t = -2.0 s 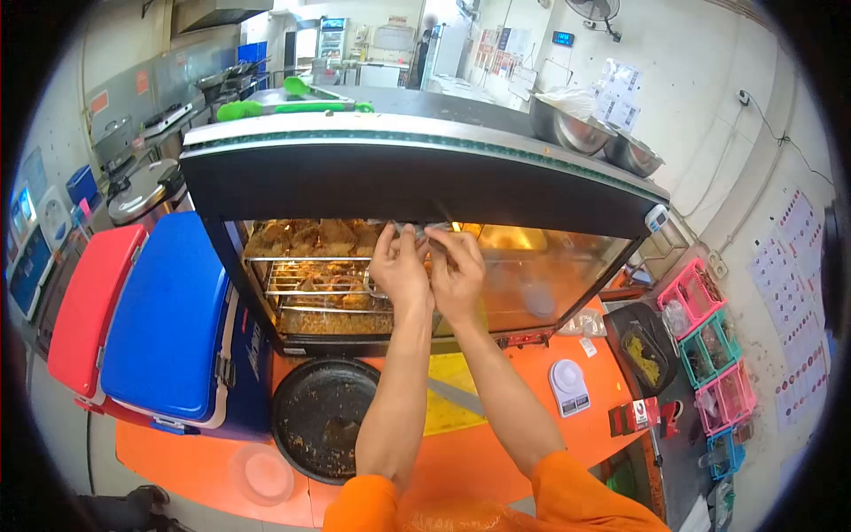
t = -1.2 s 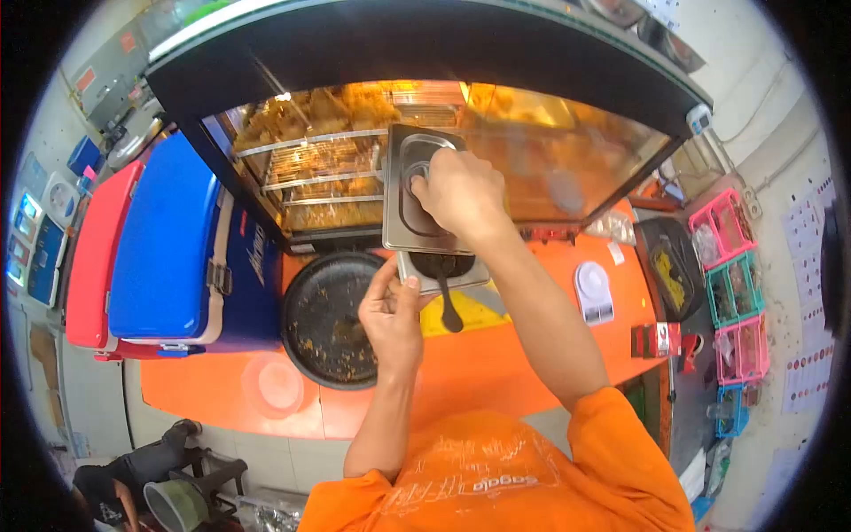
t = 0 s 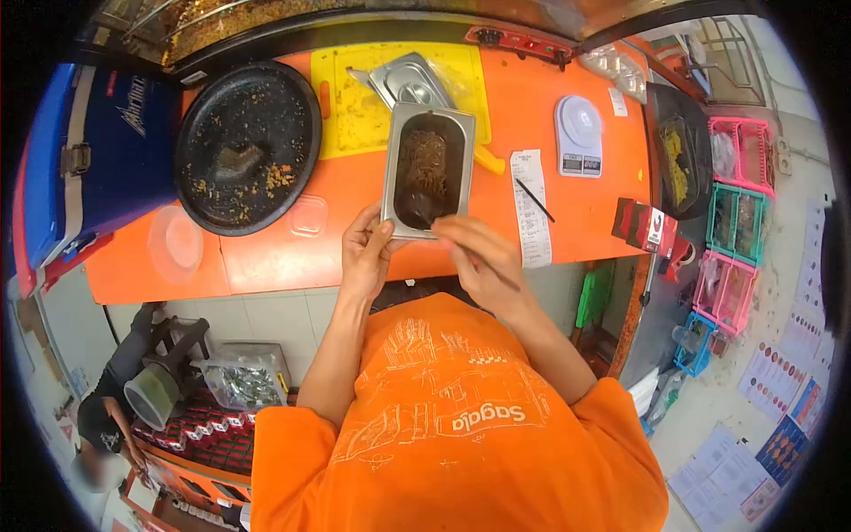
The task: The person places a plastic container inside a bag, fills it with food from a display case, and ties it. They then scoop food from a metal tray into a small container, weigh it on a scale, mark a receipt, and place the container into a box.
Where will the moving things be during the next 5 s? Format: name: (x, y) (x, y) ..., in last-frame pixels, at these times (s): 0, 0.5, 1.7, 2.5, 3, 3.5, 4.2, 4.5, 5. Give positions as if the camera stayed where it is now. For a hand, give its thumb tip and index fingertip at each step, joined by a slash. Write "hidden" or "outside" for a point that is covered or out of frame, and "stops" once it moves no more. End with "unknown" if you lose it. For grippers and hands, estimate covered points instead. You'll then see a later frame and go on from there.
rectangular steel food pan: (428, 170) (429, 195) stops
black long-handled spoon: (445, 229) (462, 214) (476, 218) (446, 253) (480, 234) (489, 256) (469, 231) (465, 236) (471, 228)
left hand: (388, 218)/(390, 197) (396, 231)/(400, 215) (398, 234)/(390, 226) (396, 231)/(390, 221) (401, 233)/(391, 226) (414, 234)/(401, 233) (418, 268)/(411, 265) outside unknown
right hand: (445, 241)/(442, 228) (452, 209)/(449, 203) (469, 208)/(461, 213) (433, 242)/(434, 234) (480, 226)/(471, 223) (488, 250)/(479, 242) (464, 229)/(465, 215) (464, 255)/(483, 218) (477, 262)/(493, 232)

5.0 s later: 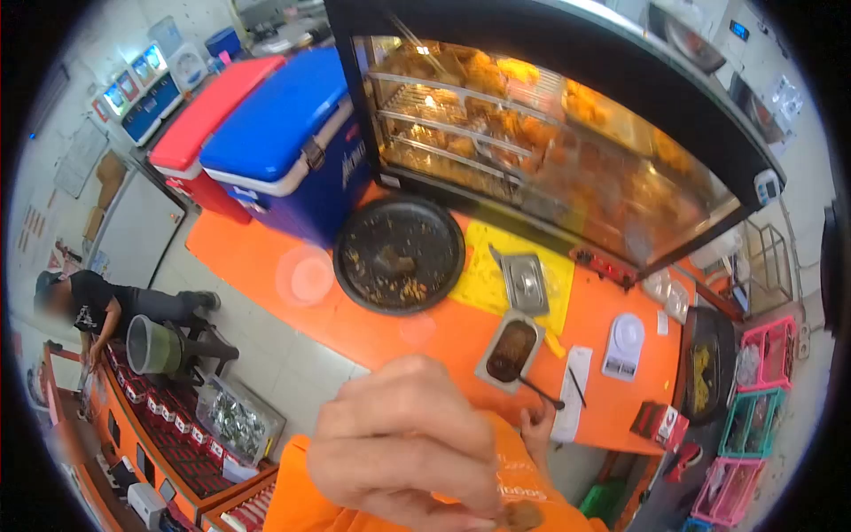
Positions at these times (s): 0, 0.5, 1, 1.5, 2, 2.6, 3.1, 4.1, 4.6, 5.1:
rectangular steel food pan: (511, 351) (511, 351) (511, 351) (510, 351) (518, 350) (530, 344) (584, 334) (612, 336) (576, 339) (584, 340)
black long-handled spoon: (528, 384) (528, 379) (530, 372) (527, 370) (524, 385) (546, 375) (604, 366) (679, 342) (656, 337) (672, 348)
left hand: (472, 515)/(465, 492) outside (470, 357)/(466, 343) (487, 367)/(488, 349) (497, 369)/(497, 350) (510, 362)/(510, 340) (566, 348)/(568, 328) (602, 346)/(600, 330) (562, 354)/(561, 336) (566, 356)/(564, 338)
right hand: (523, 410)/(542, 393) (531, 381)/(542, 368) (528, 368)/(527, 361) (532, 366)/(530, 363) (533, 371)/(520, 373) (573, 375)/(563, 373) (628, 368)/(618, 364) (702, 354)/(696, 352) (668, 333)/(662, 334) (689, 346)/(680, 346)

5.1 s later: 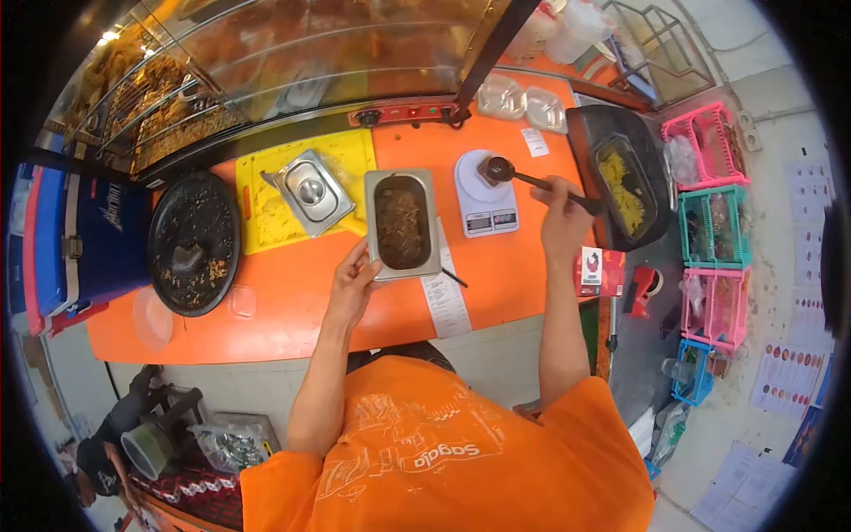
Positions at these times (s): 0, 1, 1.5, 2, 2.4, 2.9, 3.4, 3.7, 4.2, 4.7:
rectangular steel food pan: (402, 223) (421, 236) (430, 222) (410, 230) (373, 259) (308, 286) (289, 296) (284, 306) (264, 304) (82, 96)
steel pan lid: (312, 192) (312, 192) (312, 192) (312, 192) (312, 192) (312, 192) (308, 191) (283, 297) (262, 290) (76, 78)
black long-handled spoon: (539, 184) (448, 276) (480, 247) (548, 187) (546, 184) (329, 314) (306, 324) (305, 335) (303, 356) (97, 116)
left hand: (375, 260)/(371, 235) (396, 268)/(393, 240) (404, 254)/(399, 224) (384, 261)/(380, 234) (349, 290)/(346, 263) (295, 324)/(292, 298) (283, 333)/(278, 312) (259, 327)/(273, 313) (256, 332)/(247, 308) (54, 122)/(69, 97)
right hand: (560, 177)/(547, 179) (450, 264)/(438, 269) (517, 242)/(503, 245) (575, 188)/(564, 186) (558, 179)/(548, 180) (332, 339)/(312, 322) (305, 190)/(318, 187) (283, 296)/(295, 295) (276, 307)/(288, 289) (80, 73)/(100, 63)

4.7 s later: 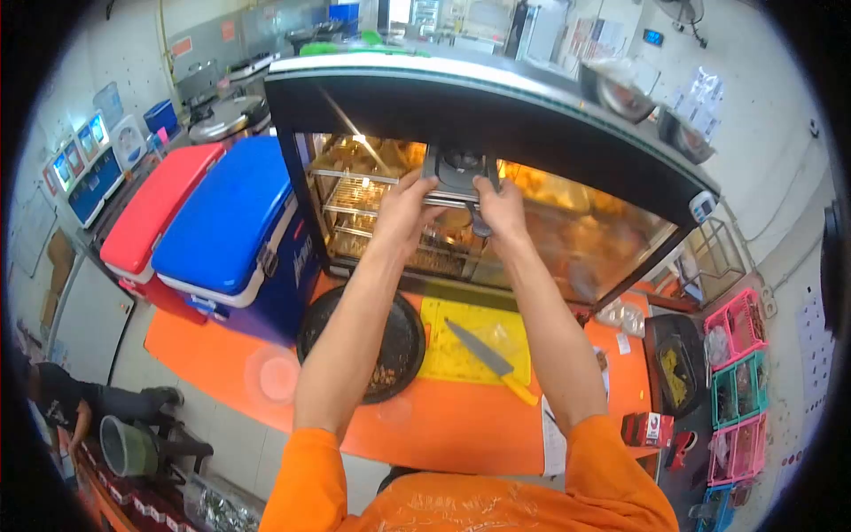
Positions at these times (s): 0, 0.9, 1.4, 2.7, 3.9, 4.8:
rectangular steel food pan: (459, 186) (470, 170) hidden hidden hidden hidden
small clear plastic container: (599, 361) (599, 361) (599, 361) (582, 393) (434, 440) (436, 440)
small clear plastic lid: (395, 409) (395, 409) (395, 409) hidden (427, 402) (434, 438)
sliding glass door: (572, 239) (571, 244) (520, 233) (502, 247) hidden hidden
left hand: (429, 175)/(433, 166) (450, 131)/(456, 132) (397, 274)/(405, 266) (531, 409)/(534, 412) (443, 454)/(413, 430) (433, 448)/(422, 434)
right hand: (474, 170)/(474, 176) (491, 238)/(511, 232) (417, 249)/(443, 216) (582, 402)/(593, 378) (421, 402)/(424, 399) (431, 444)/(430, 422)

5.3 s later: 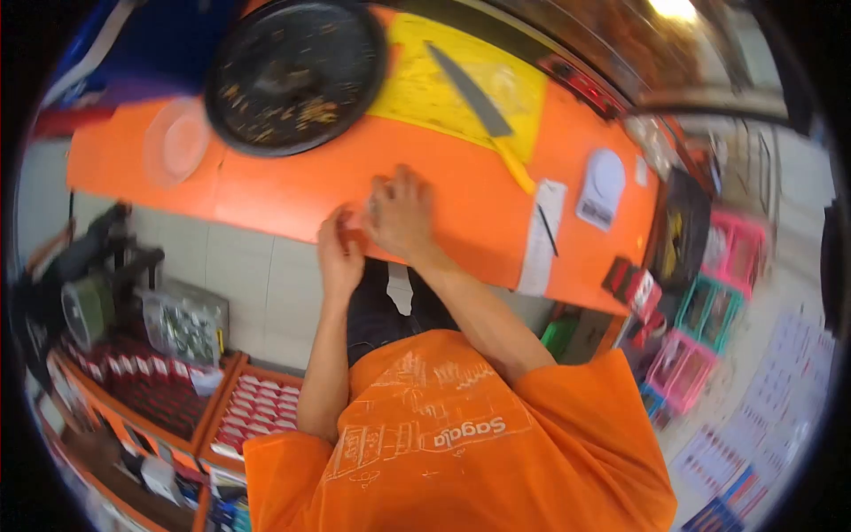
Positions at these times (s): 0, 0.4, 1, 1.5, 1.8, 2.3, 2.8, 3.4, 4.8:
small clear plastic container: (376, 215) (389, 206) (389, 206) (389, 206) (389, 206) (389, 206) (389, 206) (396, 200) hidden
small clear plastic lid: (376, 213) (392, 205) (392, 205) (392, 205) (392, 205) (392, 205) (392, 205) (400, 199) hidden
black pen: (548, 230) (548, 230) (548, 230) (543, 245) (555, 243) (573, 259) (574, 263) (564, 231) hidden
left hand: (353, 231)/(343, 204) (447, 250)/(443, 229) (539, 265)/(551, 218) (539, 264)/(547, 211) (541, 263)/(555, 216) (541, 264)/(556, 218) unknown
right hand: (365, 213)/(380, 173) (544, 229)/(561, 218) (569, 226)/(563, 217) (549, 240)/(552, 232) (562, 252)/(566, 245) (560, 251)/(565, 251) (561, 251)/(564, 254) (567, 258)/(561, 268) (510, 412)/(494, 407)

